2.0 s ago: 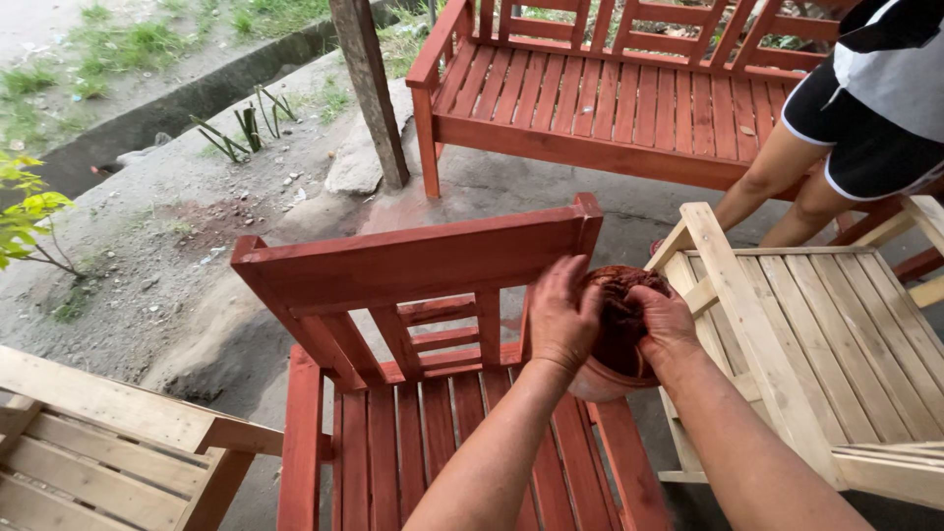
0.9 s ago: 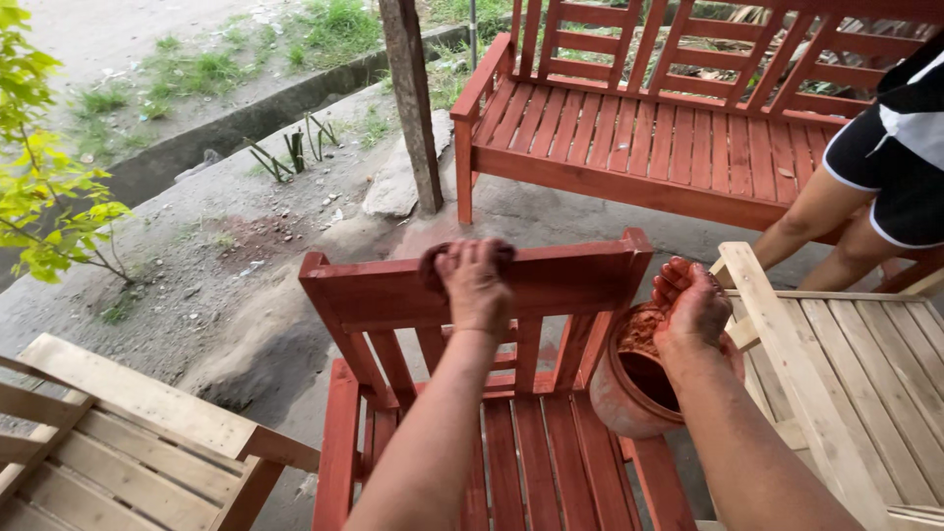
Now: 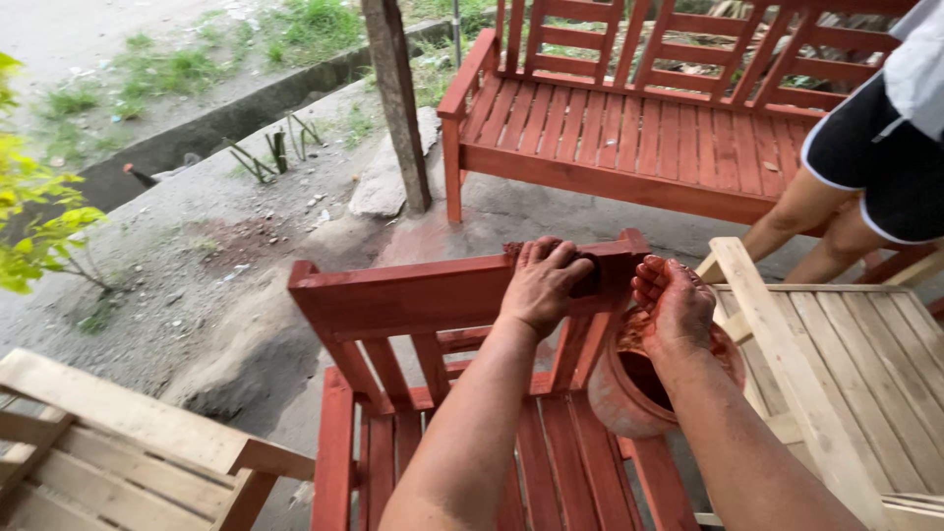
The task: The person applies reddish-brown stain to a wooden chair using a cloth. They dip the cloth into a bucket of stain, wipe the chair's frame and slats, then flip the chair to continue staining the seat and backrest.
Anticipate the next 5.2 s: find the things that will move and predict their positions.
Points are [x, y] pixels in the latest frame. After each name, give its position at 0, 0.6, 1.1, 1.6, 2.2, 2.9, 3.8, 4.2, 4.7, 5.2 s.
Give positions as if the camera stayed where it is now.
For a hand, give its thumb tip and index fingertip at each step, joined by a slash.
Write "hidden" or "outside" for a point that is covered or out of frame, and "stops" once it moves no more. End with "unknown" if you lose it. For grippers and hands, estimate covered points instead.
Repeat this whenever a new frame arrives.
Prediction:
stain-soaked reddish-brown cloth: [563, 265] [363, 281] [350, 258] [334, 277] [326, 282] [350, 372] [354, 429] [351, 518] outside outside
left hand: [570, 281]/[590, 265] [353, 295]/[369, 268] [343, 258]/[345, 247] [331, 294]/[334, 268] [337, 300]/[315, 273] [354, 389]/[342, 368] [357, 457]/[358, 424] outside/[355, 510] outside outside
right hand: [673, 261]/[654, 261] [517, 266]/[501, 272] [479, 272]/[465, 280] [427, 285]/[418, 282] [412, 320]/[403, 316] [404, 354]/[398, 353] [401, 410]/[391, 410] [392, 483]/[381, 487] outside outside

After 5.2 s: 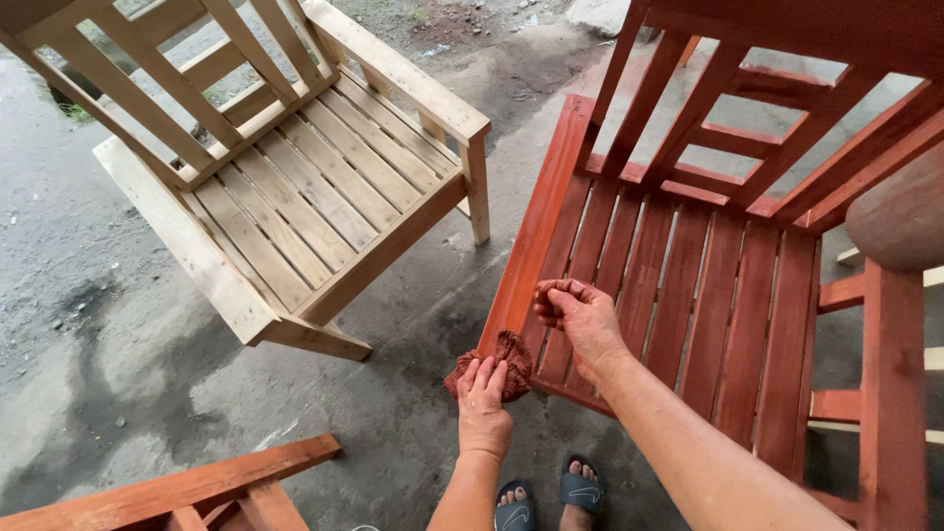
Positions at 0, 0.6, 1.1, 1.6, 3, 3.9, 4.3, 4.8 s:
stain-soaked reddish-brown cloth: [494, 369] [487, 362] [502, 366] [591, 285] [569, 318] [574, 212] [552, 256] [524, 350]
left hand: [491, 404]/[502, 363] [490, 379]/[461, 354] [515, 385]/[489, 367] [599, 284]/[594, 270] [594, 360]/[581, 313] [580, 221]/[579, 197] [555, 283]/[553, 260] [534, 372]/[522, 342]
right hand: [553, 289]/[542, 291] [541, 305]/[530, 306] [536, 320]/[527, 320] [621, 276]/[603, 275] [650, 268]/[643, 271] [651, 247]/[644, 250] [649, 251]/[641, 254] [641, 283]/[632, 286]

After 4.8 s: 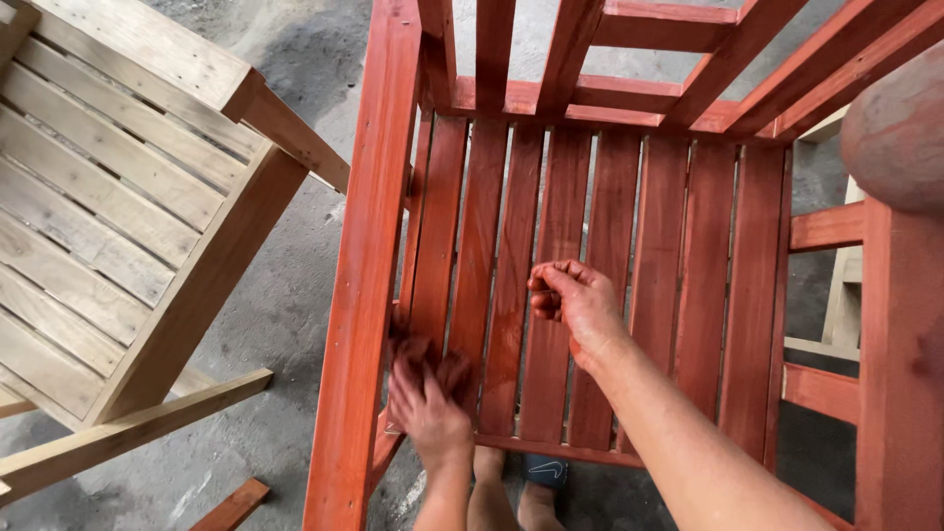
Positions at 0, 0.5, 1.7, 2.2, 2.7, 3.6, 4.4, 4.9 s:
stain-soaked reddish-brown cloth: [425, 369] [460, 268] [510, 336] [510, 345] [522, 210] [552, 242] [560, 359] [578, 174]
left hand: [442, 394]/[420, 360] [494, 296]/[488, 267] [517, 391]/[525, 375] [524, 393]/[529, 362] [537, 242]/[546, 225] [544, 284]/[569, 255] [556, 386]/[584, 370] [575, 199]/[613, 169]
right hand: [549, 269]/[539, 275] [566, 246]/[555, 252] [576, 222]/[561, 234] [565, 239]/[553, 247] [546, 225]/[542, 203] [608, 202]/[601, 191] [628, 249]/[619, 239] [655, 215]/[645, 208]

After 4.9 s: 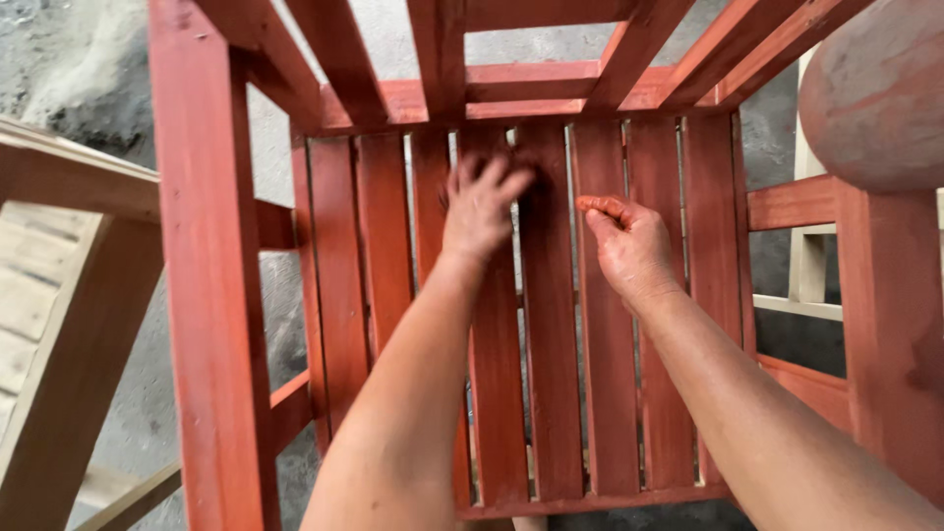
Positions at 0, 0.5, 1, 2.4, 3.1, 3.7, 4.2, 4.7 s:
stain-soaked reddish-brown cloth: [499, 177] [534, 218] [571, 421] [570, 448] [610, 262] [611, 365] [597, 161] [616, 190]
left hand: [501, 208]/[537, 166] [537, 247]/[570, 214] [576, 473]/[599, 450] [582, 491]/[594, 449] [608, 288]/[633, 255] [602, 400]/[632, 371] [606, 180]/[628, 150] [621, 221]/[645, 189]
right hand: [592, 215]/[581, 206] [601, 212]/[589, 201] [588, 268]/[575, 256] [611, 302]/[596, 291] [664, 281]/[647, 271] [667, 244]/[647, 238] [659, 203]/[641, 197] [679, 209]/[663, 204]

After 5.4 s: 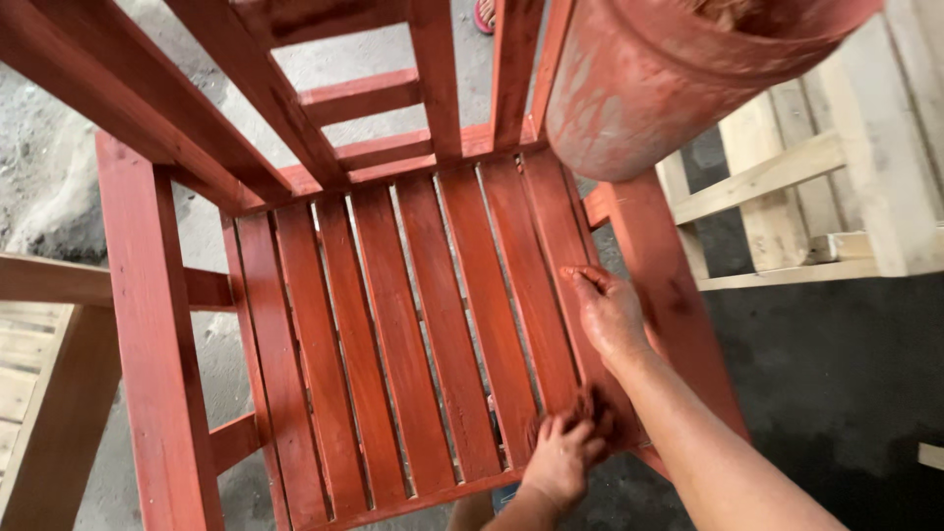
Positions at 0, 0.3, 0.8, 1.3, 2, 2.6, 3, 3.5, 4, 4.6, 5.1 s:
stain-soaked reddish-brown cloth: [575, 423] [574, 426] [526, 258] [575, 110] [538, 28] [533, 34] [507, 31] [587, 25] outside [633, 136] [551, 50]
stain-smeared plastic bucket: [686, 66] [686, 66] [686, 66] [686, 66] [635, 59] [632, 87] [634, 110] [622, 41] [646, 32] [618, 48] [605, 66]
left hand: [588, 461]/[604, 449] [588, 437]/[598, 426] [521, 228]/[539, 223] [569, 73]/[567, 29] outside outside outside outside [693, 21]/[618, 15] [677, 124]/[660, 97] [586, 46]/[565, 44]
right hand: [575, 276]/[564, 272] [586, 265]/[573, 261] [569, 222]/[560, 210] [598, 68]/[589, 42] [700, 72]/[780, 24] [643, 154]/[618, 148] [635, 194]/[620, 159] [641, 129]/[655, 61] [687, 124]/[742, 34] [664, 153]/[701, 45] [686, 140]/[707, 53]

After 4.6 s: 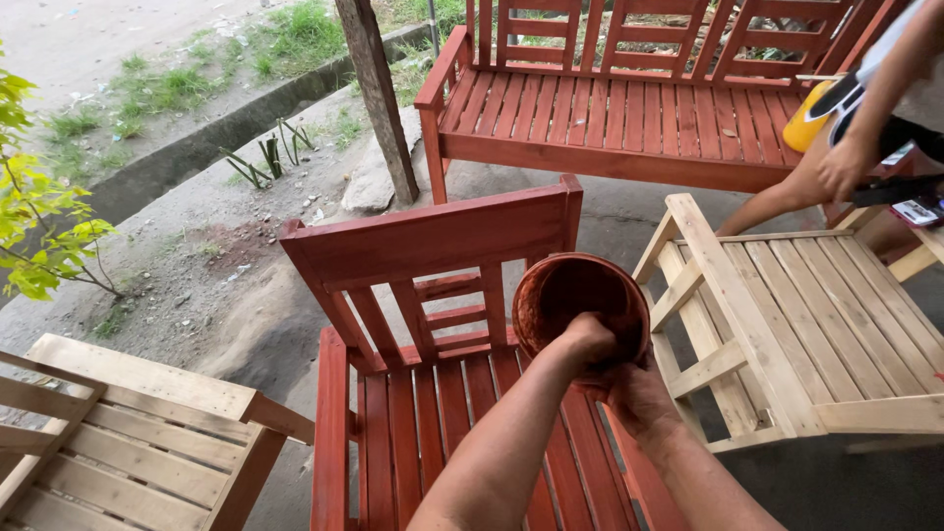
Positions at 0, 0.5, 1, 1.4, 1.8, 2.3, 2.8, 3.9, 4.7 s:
stain-soaked reddish-brown cloth: [602, 351] [554, 307] [578, 345] [600, 380] [631, 401] [631, 408] [648, 403] [606, 469] [606, 511]
stain-smeared plastic bucket: [581, 316] [575, 324] [575, 325] [594, 331] [615, 340] [615, 368] [630, 403] [596, 494] [603, 508]
left hand: [621, 348]/[615, 331] [572, 307]/[562, 303] [602, 355]/[597, 346] [614, 383]/[602, 373] [644, 396]/[625, 369] [642, 413]/[634, 396] [676, 412]/[623, 382] [624, 484]/[588, 449] [611, 478]/[599, 465]
right hand: [597, 369]/[613, 321] [603, 365]/[613, 326] [602, 367]/[608, 336] [622, 380]/[607, 376] [645, 388]/[632, 388] [657, 428]/[655, 392] [683, 452]/[653, 435] outside outside

